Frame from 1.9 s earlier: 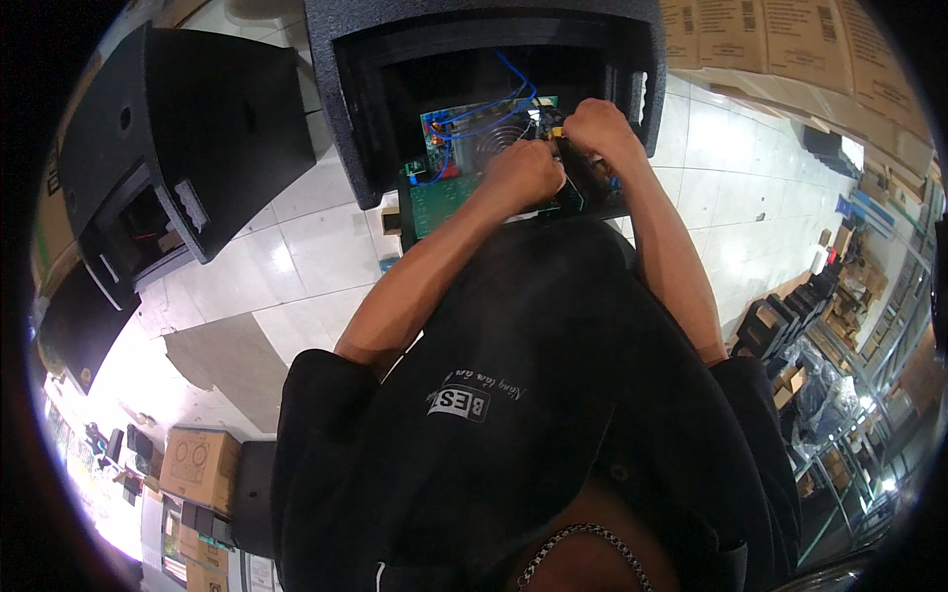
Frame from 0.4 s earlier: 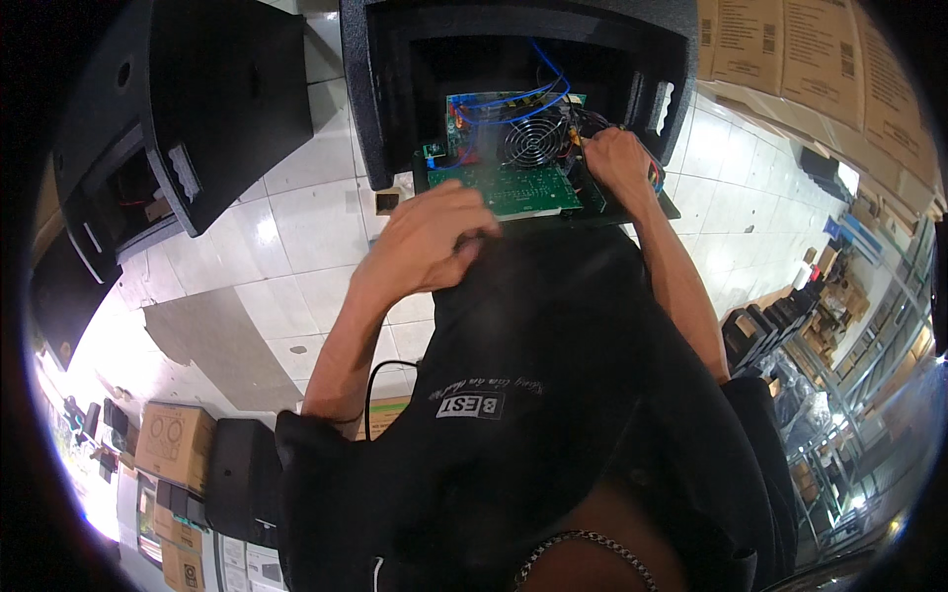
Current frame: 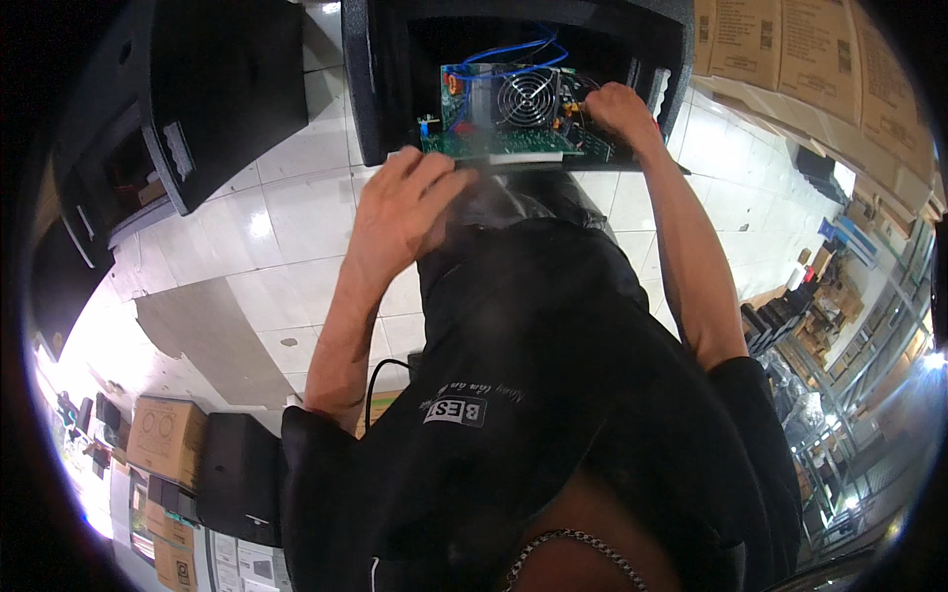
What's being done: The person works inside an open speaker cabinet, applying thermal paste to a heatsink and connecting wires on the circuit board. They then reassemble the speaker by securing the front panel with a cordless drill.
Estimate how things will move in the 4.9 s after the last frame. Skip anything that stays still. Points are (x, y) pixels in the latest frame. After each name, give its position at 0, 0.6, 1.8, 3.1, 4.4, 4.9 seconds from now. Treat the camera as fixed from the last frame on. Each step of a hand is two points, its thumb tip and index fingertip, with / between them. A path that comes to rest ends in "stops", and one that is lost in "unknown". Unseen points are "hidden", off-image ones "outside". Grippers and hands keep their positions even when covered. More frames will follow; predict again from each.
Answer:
amplifier control panel with circuit boards: (511, 130) (552, 133) (539, 129) (511, 104) (505, 120) (508, 120)
yellow wire connector: (573, 108) hidden (571, 93) (586, 114) stops
left hand: (439, 198)/(465, 176) (510, 145)/(521, 123) (522, 156)/(535, 145) (553, 185)/(570, 168) (573, 200)/(581, 180) (565, 206)/(576, 182)
right hand: (591, 102)/(599, 106) (599, 103)/(596, 110) (576, 91)/(590, 97) (601, 116)/(612, 120) (600, 115)/(611, 121) (592, 115)/(613, 120)

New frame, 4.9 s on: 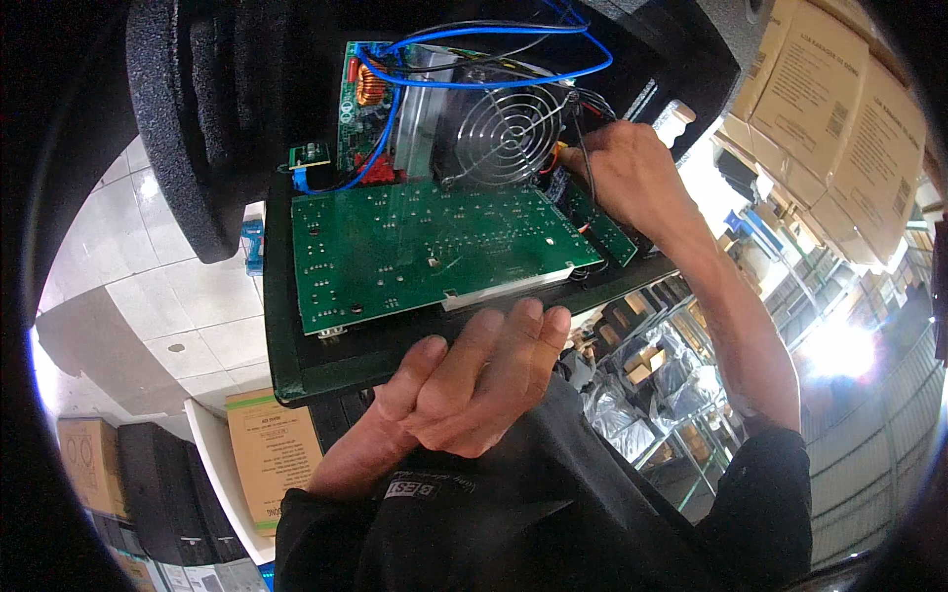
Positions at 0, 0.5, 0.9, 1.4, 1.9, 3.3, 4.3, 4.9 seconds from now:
left hand: (524, 350)/(550, 326) (530, 350)/(549, 322) (543, 356)/(557, 323) (542, 367)/(551, 330) (523, 360)/(540, 332) (514, 354)/(534, 331) (515, 351)/(535, 326) (524, 358)/(536, 335)
right hand: (565, 155)/(589, 162) (575, 160)/(584, 163) (566, 155)/(582, 164) (579, 163)/(584, 172) (576, 160)/(581, 161) (546, 159)/(575, 162) (561, 152)/(579, 162) (566, 165)/(573, 169)

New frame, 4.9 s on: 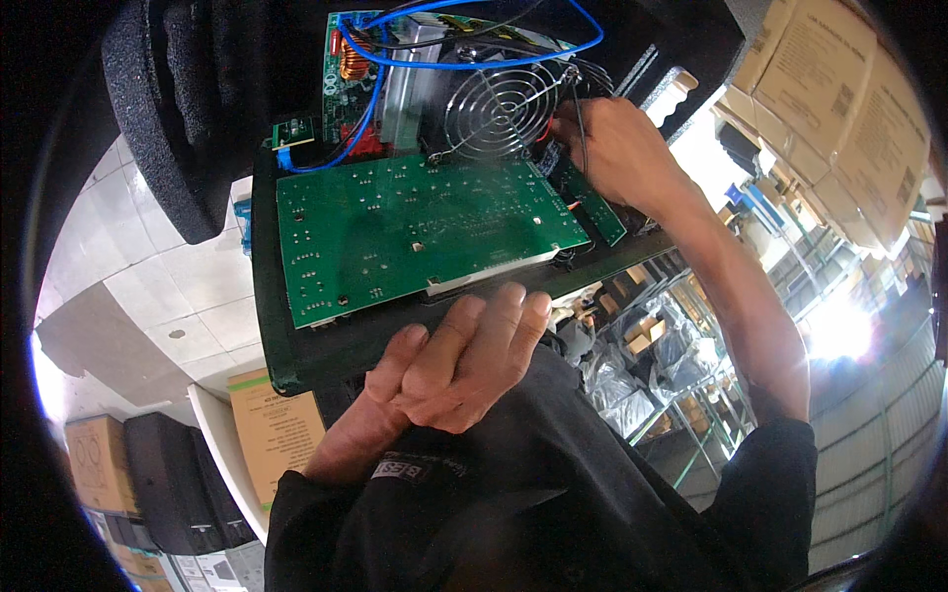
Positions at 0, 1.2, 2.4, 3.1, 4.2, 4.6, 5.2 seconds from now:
amplifier control panel with circuit boards: (444, 192) (541, 132) (469, 28) (475, 21) (481, 31) (456, 18) (444, 13)
left hand: (522, 330)/(533, 306) (509, 176)/(536, 171) outside outside outside (287, 15)/outside outside
right hand: (564, 132)/(571, 136) (529, 10)/outside outside (596, 21)/(663, 7) (475, 166)/(488, 153) (568, 119)/(544, 119) (572, 106)/(548, 107)

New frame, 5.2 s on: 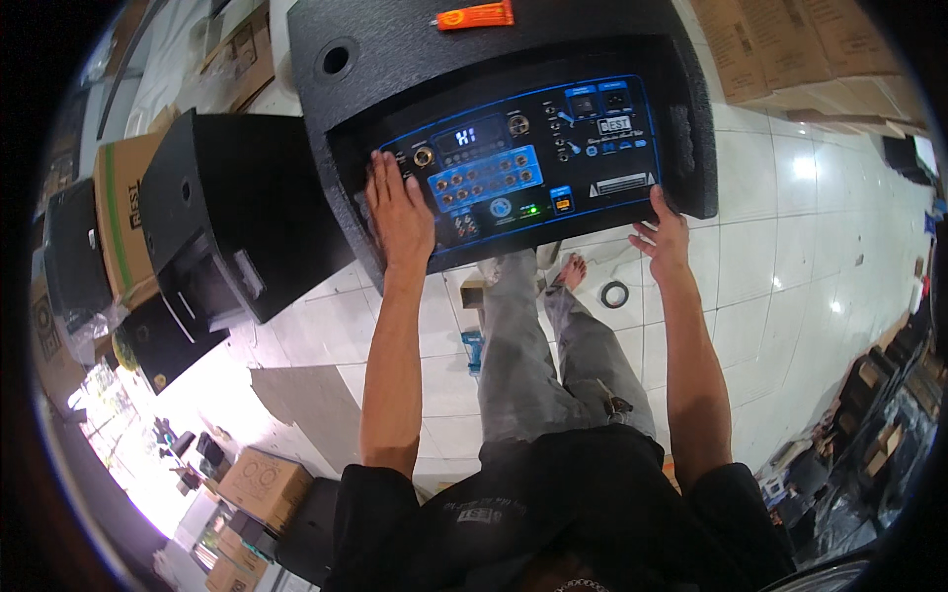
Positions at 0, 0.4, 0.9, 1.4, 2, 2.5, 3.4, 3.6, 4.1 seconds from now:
left hand: (412, 180)/(389, 155) (429, 200)/(397, 173) (451, 259)/(422, 211) (447, 256)/(427, 206) (446, 255)/(423, 204) (435, 253)/(415, 205) (432, 257)/(411, 210) (433, 257)/(410, 211) (436, 263)/(416, 217)
right hand: (653, 189)/(653, 202) (632, 203)/(648, 204) (639, 205)/(662, 167) (639, 205)/(663, 167) (639, 205)/(663, 165) (629, 208)/(653, 187) (640, 171)/(653, 200) (623, 197)/(630, 223) (634, 120)/(623, 141)

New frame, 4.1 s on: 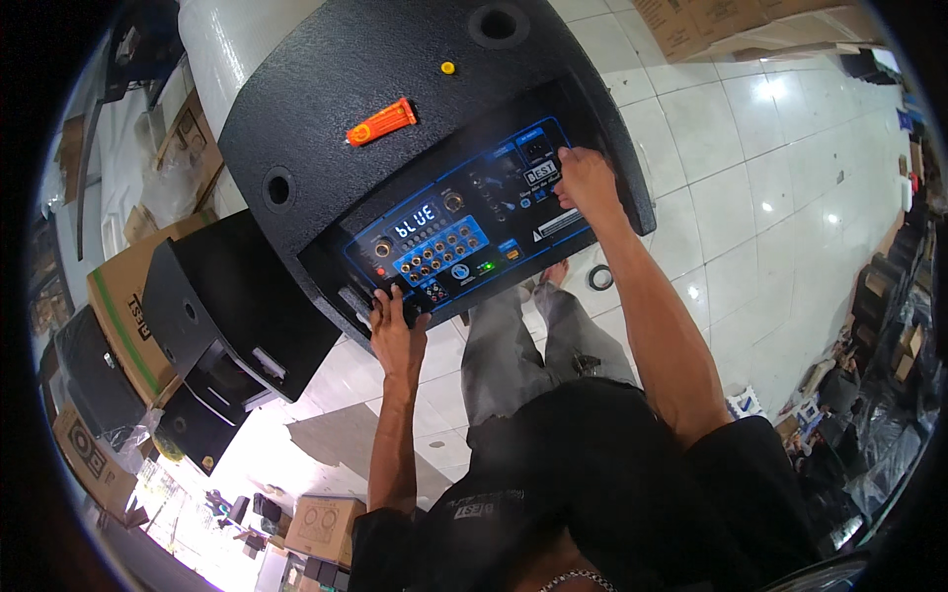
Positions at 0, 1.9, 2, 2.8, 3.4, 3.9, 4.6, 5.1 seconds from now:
left hand: (423, 320)/(394, 288) (428, 308)/(399, 283) (429, 309)/(401, 284) (463, 377)/(458, 374) (482, 417)/(479, 412) (515, 401)/(513, 396) (517, 363)/(517, 364) (494, 351)/(497, 352)
right hand: (563, 149)/(559, 169) (621, 322)/(618, 322) (620, 323)/(617, 323) (627, 306)/(625, 306) (638, 341)/(636, 338) (641, 357)/(640, 357) (564, 371)/(568, 368) (538, 366)/(543, 364)

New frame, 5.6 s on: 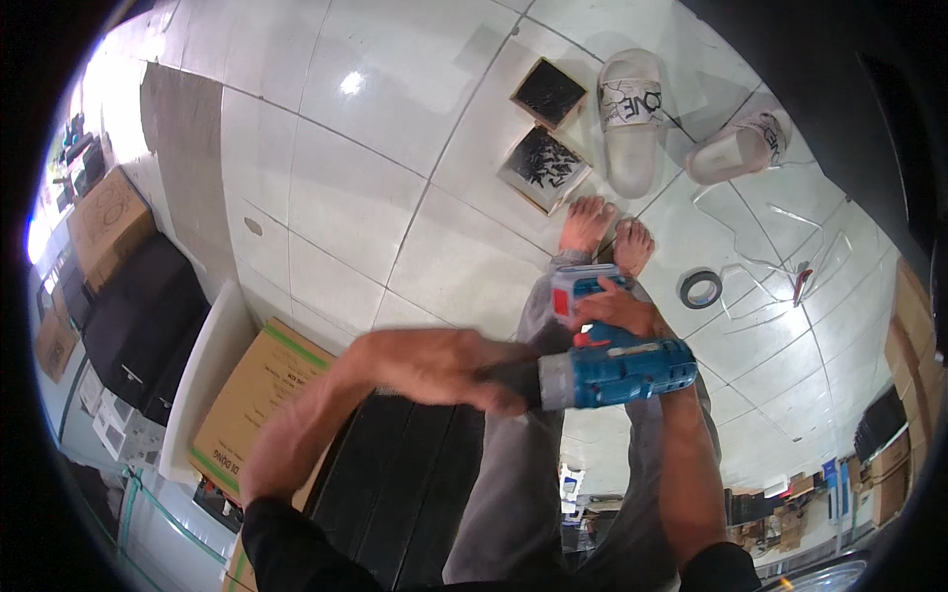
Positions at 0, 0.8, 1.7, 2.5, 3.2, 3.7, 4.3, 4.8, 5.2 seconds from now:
blue cordless drill: (607, 360) (671, 313) (663, 316) (661, 319) hidden hidden hidden hidden hidden
handful of small black screws: hidden hidden (524, 99) (522, 109) (599, 389) hidden hidden hidden hidden
left hand: (511, 411)/(524, 376) (539, 113)/(548, 97) (530, 100)/(524, 90) (515, 92)/(528, 95) (633, 361)/(643, 353) unknown
right hand: (589, 367)/(576, 307) (639, 343)/(639, 312) (637, 342)/(634, 317) (633, 345)/(631, 321) (678, 561)/(693, 537) outside unknown

